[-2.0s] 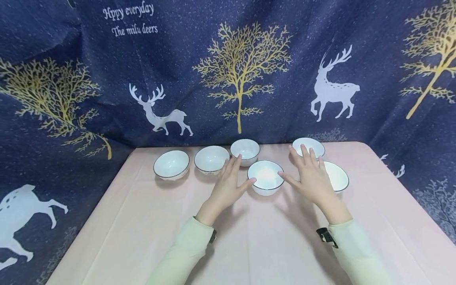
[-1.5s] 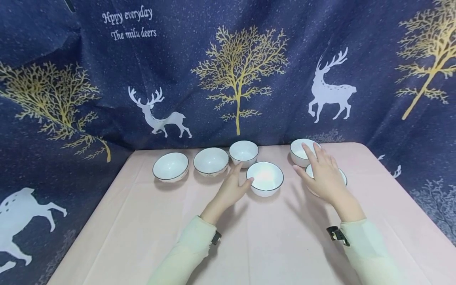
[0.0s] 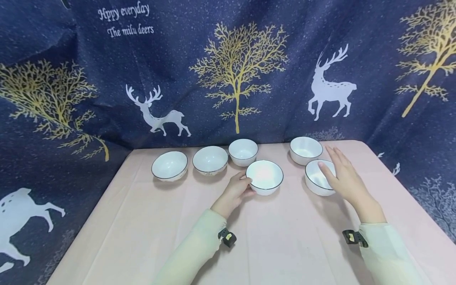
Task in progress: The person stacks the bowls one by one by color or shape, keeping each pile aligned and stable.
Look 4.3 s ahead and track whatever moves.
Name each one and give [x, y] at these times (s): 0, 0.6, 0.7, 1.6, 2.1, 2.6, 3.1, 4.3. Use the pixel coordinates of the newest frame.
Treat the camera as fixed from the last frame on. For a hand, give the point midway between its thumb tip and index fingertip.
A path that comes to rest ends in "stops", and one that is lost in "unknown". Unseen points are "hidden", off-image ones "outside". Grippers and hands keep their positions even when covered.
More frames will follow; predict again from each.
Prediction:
white bowl with dark rim: [264, 177] [265, 177] [264, 177] [260, 175] [259, 176] [258, 182] [257, 187] [257, 188]
left hand: [248, 176] [247, 177] [248, 177] [244, 176] [241, 176] [240, 180] [239, 186] [239, 185]
right hand: [325, 154] [315, 152] [313, 152] [293, 151] [285, 156] [279, 162] [277, 165] [278, 159]

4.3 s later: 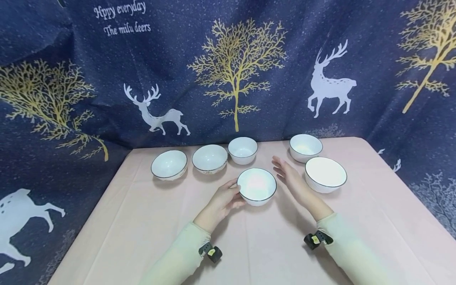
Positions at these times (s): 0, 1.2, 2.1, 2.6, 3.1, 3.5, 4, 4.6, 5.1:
white bowl with dark rim: [326, 174] [326, 174] [326, 174] [326, 174] [325, 175] [325, 175] [324, 175] [323, 176] [314, 171]
right hand: [277, 157] [340, 138] [347, 156] [343, 162] unknown

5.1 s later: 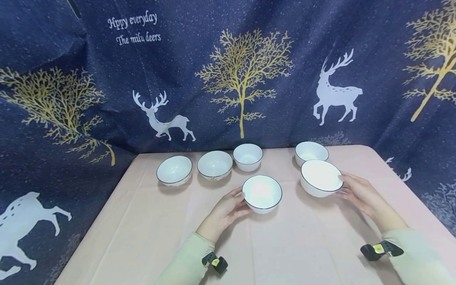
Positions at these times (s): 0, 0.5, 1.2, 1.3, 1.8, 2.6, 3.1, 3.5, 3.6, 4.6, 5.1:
white bowl with dark rim: [262, 194] [262, 194] [262, 194] [262, 194] [262, 196] [262, 200] [263, 205] stops
white bowl with dark rim: [321, 178] [306, 168] [293, 164] [291, 165] [277, 166] [265, 173] [261, 180] [259, 184] [259, 184] [261, 187] [262, 189]
right hand: [339, 174] [324, 163] [308, 159] [306, 159] [294, 159] [282, 166] [276, 169] [273, 172] [272, 172] [273, 175] [275, 178]

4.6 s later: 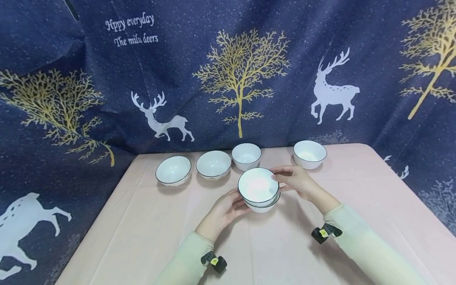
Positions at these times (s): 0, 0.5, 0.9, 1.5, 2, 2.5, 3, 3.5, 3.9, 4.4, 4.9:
right hand: [271, 174] [272, 177] [273, 177] [283, 173] [298, 162] [309, 148] [318, 139] [329, 137] [326, 144] [322, 149] [323, 151]

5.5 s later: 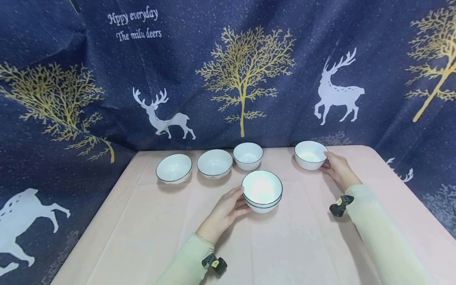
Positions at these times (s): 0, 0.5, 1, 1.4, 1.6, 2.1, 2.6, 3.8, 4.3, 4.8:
white bowl with dark rim: [311, 155] [312, 155] [312, 154] [309, 154] [307, 153] [301, 152] [296, 151] [280, 155] [272, 159] [269, 165]
right hand: [327, 152] [329, 153] [328, 151] [324, 150] [322, 150] [317, 147] [312, 146] [295, 146] [287, 150] [282, 155]

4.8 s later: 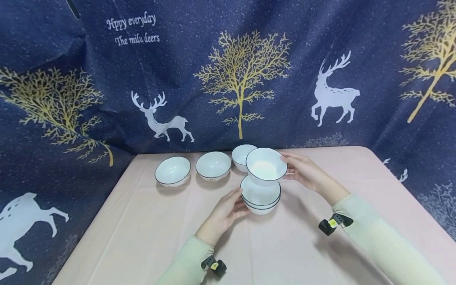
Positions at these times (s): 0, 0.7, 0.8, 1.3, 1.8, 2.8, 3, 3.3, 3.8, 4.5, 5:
white bowl with dark rim: [266, 166] [261, 175] [261, 175] [259, 180] [258, 183] [257, 183] [258, 183] [259, 184] stops
right hand: [280, 156] [275, 162] [275, 163] [271, 166] [269, 168] [269, 170] [269, 170] [271, 172] [274, 174] [276, 171] [277, 162]

